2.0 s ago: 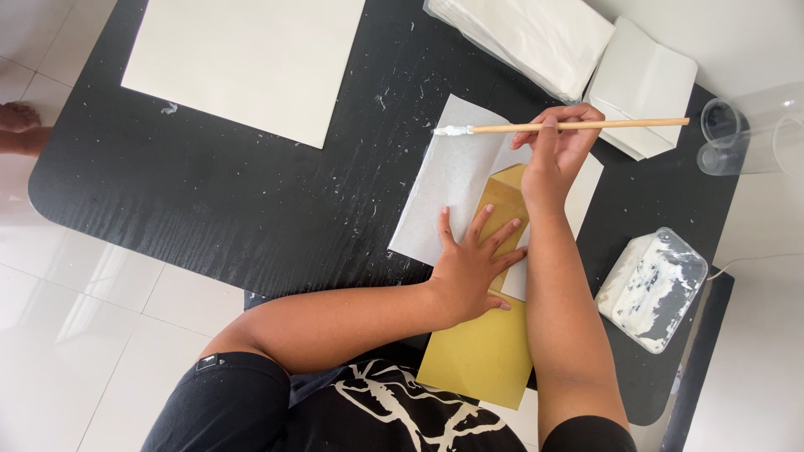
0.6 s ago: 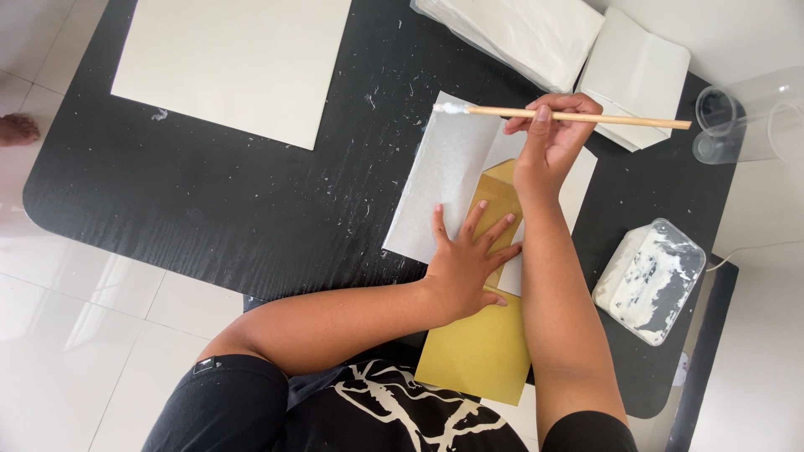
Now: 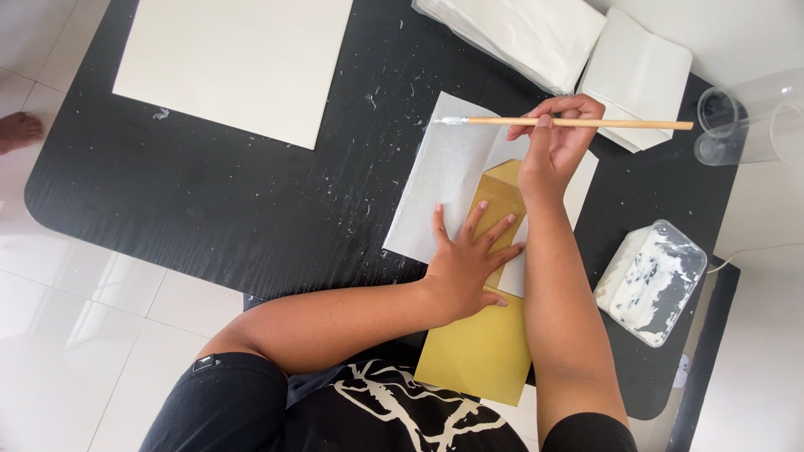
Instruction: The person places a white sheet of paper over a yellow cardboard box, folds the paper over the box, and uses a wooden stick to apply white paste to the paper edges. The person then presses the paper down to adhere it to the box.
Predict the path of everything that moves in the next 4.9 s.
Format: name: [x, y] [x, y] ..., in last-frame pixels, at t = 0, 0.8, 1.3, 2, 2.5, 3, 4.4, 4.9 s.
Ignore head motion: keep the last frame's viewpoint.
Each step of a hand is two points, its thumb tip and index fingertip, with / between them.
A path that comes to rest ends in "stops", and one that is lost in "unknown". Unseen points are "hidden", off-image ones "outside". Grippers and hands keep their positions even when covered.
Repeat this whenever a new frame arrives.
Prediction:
wooden glue stick: [563, 122] [562, 124] [557, 125] [569, 122] [578, 120] [556, 114] [552, 132] [531, 138]
right hand: [545, 112]/[564, 107] [542, 118]/[562, 108] [534, 117]/[554, 107] [552, 114]/[569, 105] [570, 111]/[578, 113] [540, 106]/[554, 106] [534, 122]/[546, 117] [512, 129]/[513, 126]

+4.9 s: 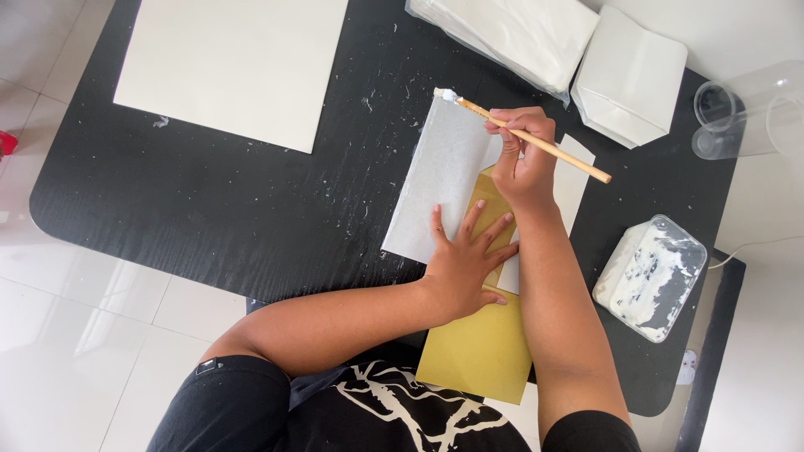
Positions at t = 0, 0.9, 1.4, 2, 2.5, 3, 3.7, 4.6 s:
wooden glue stick: [525, 136] [786, 278] [729, 241] stops
creased white paper sheet: [484, 188] [493, 205] [499, 210] [488, 202] [484, 199] [489, 200] [489, 200] [527, 213]
left hand: [506, 300]/[516, 246] [505, 302]/[519, 245] [508, 306]/[520, 248] [504, 303]/[516, 247] [502, 197]/[489, 159] [496, 109]/[470, 114] [452, 218]/[420, 137] [479, 268]/[517, 233]
right hand: [505, 127]/[507, 124] [780, 272]/outside [766, 258]/outside [530, 228]/[553, 200] [528, 224]/[550, 197] [530, 226]/[554, 196] [534, 224]/[553, 198] [537, 226]/[552, 196]

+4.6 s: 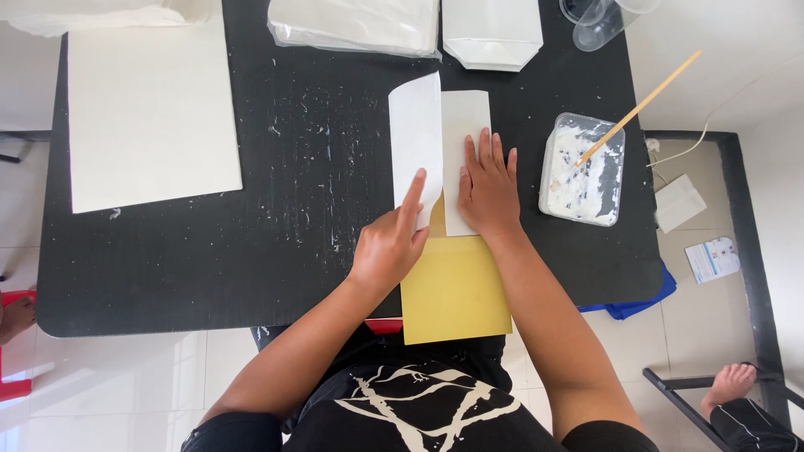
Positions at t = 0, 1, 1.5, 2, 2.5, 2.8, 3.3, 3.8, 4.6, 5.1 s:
creased white paper sheet: [440, 161] [443, 164] [443, 164] [442, 166] [440, 163] [441, 166] [400, 172] [399, 171] [400, 170] [399, 165]
left hand: [413, 222]/[418, 176] [452, 250]/[449, 220] [452, 248]/[452, 211] [459, 148]/[457, 120] [456, 203]/[454, 157] [458, 308]/[459, 249] [415, 293]/[410, 240] [421, 142]/[412, 106] [413, 147]/[403, 107] [425, 292]/[423, 228]
right hand: [464, 170]/[467, 140] [470, 173]/[469, 140] [469, 174]/[467, 139] [473, 183]/[466, 141] [476, 182]/[465, 139] [478, 183]/[470, 134] [440, 189]/[441, 158] [441, 186]/[438, 161] stops

